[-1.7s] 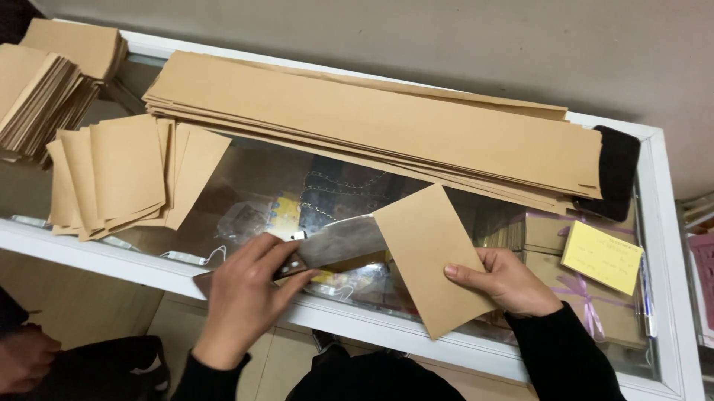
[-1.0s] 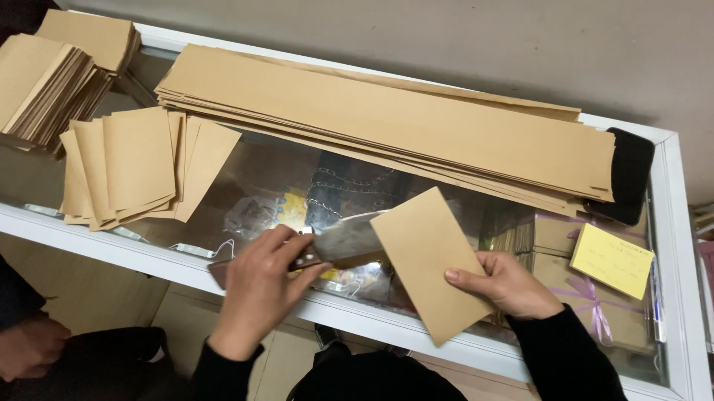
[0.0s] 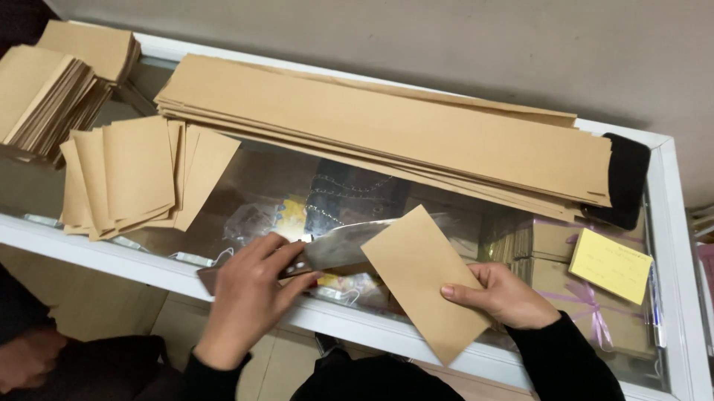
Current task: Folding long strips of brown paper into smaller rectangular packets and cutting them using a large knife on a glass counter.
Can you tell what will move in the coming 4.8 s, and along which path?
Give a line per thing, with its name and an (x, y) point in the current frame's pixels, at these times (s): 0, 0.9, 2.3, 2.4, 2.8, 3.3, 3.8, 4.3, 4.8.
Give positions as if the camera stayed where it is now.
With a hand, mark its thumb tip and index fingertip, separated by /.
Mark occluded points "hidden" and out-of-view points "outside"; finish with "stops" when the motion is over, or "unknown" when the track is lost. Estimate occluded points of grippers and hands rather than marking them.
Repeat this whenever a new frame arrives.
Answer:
large knife with wooden handle: (329, 252) (338, 252) (246, 230) (246, 230) (246, 230) (223, 223) (213, 221) (237, 215) (237, 215)
small folded brown paper: (426, 282) (418, 293) (149, 178) (137, 172) (137, 165) stops
long brown paper strip: (388, 125) (388, 125) (388, 125) (388, 125) (388, 125) (388, 125) (397, 118) (377, 126) (323, 213)
left hand: (319, 276)/(306, 247) (324, 276)/(310, 250) (115, 207)/(58, 173) (94, 198)/(32, 169) (179, 239)/(169, 201) (197, 264)/(188, 231) (195, 268)/(187, 236) (269, 237)/(256, 205) (221, 199)/(226, 193)
right hand: (444, 293)/(433, 291) (437, 305)/(431, 307) (319, 218)/(305, 216) (327, 209)/(315, 206) (348, 164)/(353, 151) (358, 152)/(361, 136) (373, 146)/(383, 147) (356, 163)/(353, 154) (347, 256)/(345, 230)

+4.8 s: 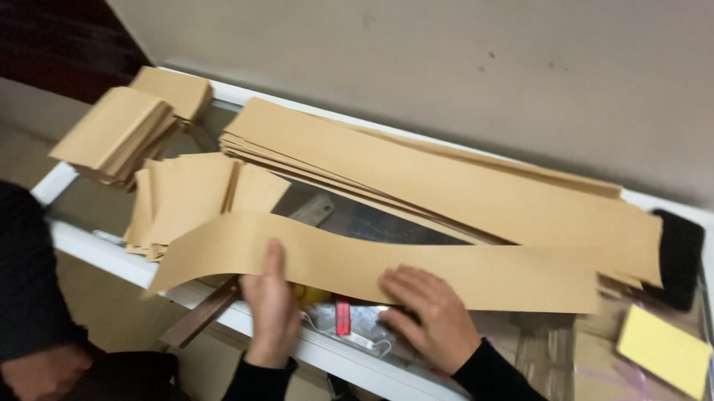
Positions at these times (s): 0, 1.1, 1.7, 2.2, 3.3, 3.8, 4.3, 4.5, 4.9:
long brown paper strip: (374, 267) (333, 252) (443, 292) (438, 292) (438, 285) (436, 286) stops
left hand: (277, 241)/(279, 233) (173, 217)/(139, 200) (469, 338)/(497, 302) (482, 357)/(490, 311) (482, 346)/(493, 311) stops
right hand: (387, 308)/(387, 281) (592, 322)/(589, 326) (545, 335)/(543, 338) (547, 329)/(541, 337) (539, 332)/(546, 343) stops

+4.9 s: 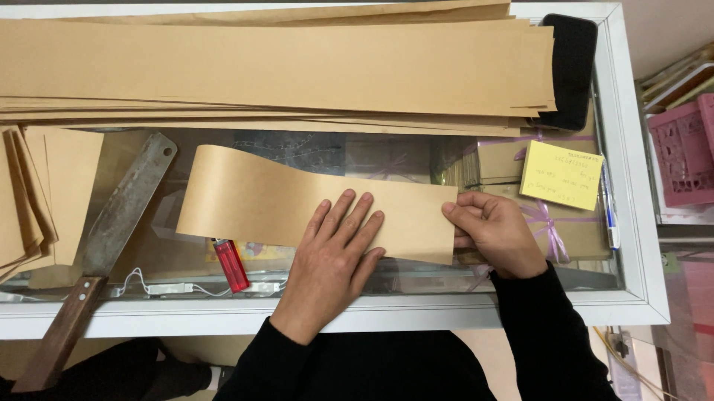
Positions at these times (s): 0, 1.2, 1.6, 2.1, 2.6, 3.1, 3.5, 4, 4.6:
red lighter: (231, 264) (231, 264) (231, 264) (231, 264) (231, 264) (222, 239) (232, 214) (248, 174) (235, 154)
long brown paper strip: (312, 207) (418, 216) (421, 215) (403, 218) stops
left hand: (384, 250)/(384, 213) (302, 234)/(299, 188) (298, 232)/(298, 190) (296, 232)/(297, 191) (237, 229)/(228, 183) (228, 247)/(216, 223) (248, 214)/(253, 191) (264, 184)/(262, 166) (259, 164)/(259, 146)
right hand: (444, 205)/(453, 213) (537, 212)/(543, 224) (539, 211)/(544, 224) (411, 205)/(413, 190) (293, 220)/(302, 199) (285, 243)/(289, 200) (280, 249)/(285, 203) stops

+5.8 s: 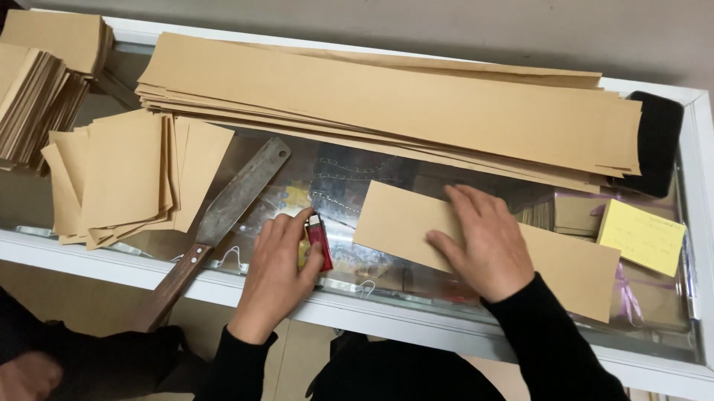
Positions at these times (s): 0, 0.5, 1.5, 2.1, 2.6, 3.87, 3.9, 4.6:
large knife with wooden handle: (216, 226) (216, 226) (216, 226) (216, 228) (282, 229) (337, 233) stops
long brown paper strip: (488, 251) (484, 266) (470, 299) (481, 268) (499, 269) (516, 274) stops
left hand: (317, 250)/(311, 215) (377, 240)/(357, 216) (373, 240)/(373, 248) (229, 252)/(187, 226) (277, 267)/(256, 231) (328, 268)/(308, 239) stops
right hand: (431, 239)/(446, 191) (424, 251)/(444, 207) (450, 269)/(437, 267) (471, 234)/(461, 244) (492, 217)/(480, 229) (513, 215)/(500, 229) stops

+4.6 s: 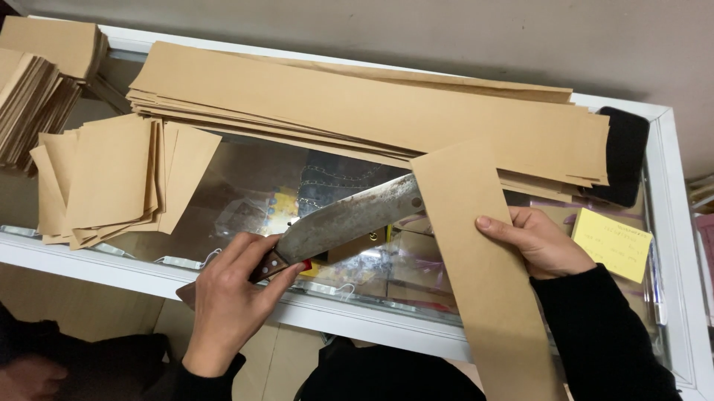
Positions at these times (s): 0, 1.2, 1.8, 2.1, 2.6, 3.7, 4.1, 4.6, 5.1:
large knife with wooden handle: (312, 236) (320, 244) (348, 238) (321, 247) (353, 240) (335, 233) (243, 203) (185, 192) (215, 178)
red lighter: (305, 263) (305, 263) (305, 263) (305, 263) (305, 263) (305, 263) (305, 263) (305, 263) (290, 229)
long brown paper strip: (484, 278) (486, 281) (463, 286) (483, 284) (463, 289) (470, 297) (476, 287) (439, 235) (438, 218)
half-length brown paper strip: hidden hidden hidden hidden hidden hidden hidden (425, 249) (443, 238)
left hand: (302, 267)/(283, 239) (321, 269)/(301, 240) (354, 264)/(333, 235) (319, 274)/(300, 243) (359, 262)/(339, 233) (337, 263)/(317, 232) (258, 246)/(228, 226) (218, 220)/(186, 212) (327, 259)/(324, 236)
right hand: (480, 223)/(470, 232) (467, 244)/(459, 252) (442, 251)/(435, 258) (463, 246)/(457, 255) (441, 257)/(435, 263) (442, 263)/(434, 268) (443, 257)/(441, 267) (417, 194)/(424, 191) (412, 162)/(418, 167)

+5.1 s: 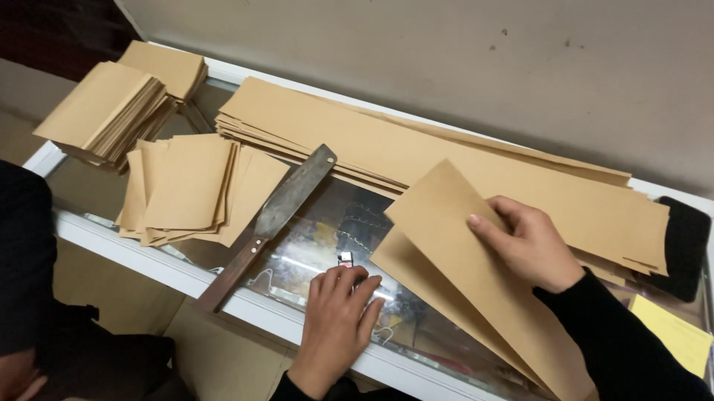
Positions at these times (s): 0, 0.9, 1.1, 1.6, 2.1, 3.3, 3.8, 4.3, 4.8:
red lighter: (346, 263) hidden hidden (309, 261) stops
long brown paper strip: (491, 278) (382, 299) (356, 289) (429, 280) (426, 285) (429, 293) stops
left hand: (375, 298)/(374, 275) (309, 245)/(289, 230) (277, 239)/(261, 233) (386, 299)/(409, 249) (486, 340)/(457, 281) (396, 299)/(398, 263) stops
right hand: (473, 220)/(476, 225) (483, 296)/(438, 300) (469, 331)/(461, 311) (477, 296)/(485, 298) (483, 289)/(472, 301) (477, 301)/(483, 313) stops

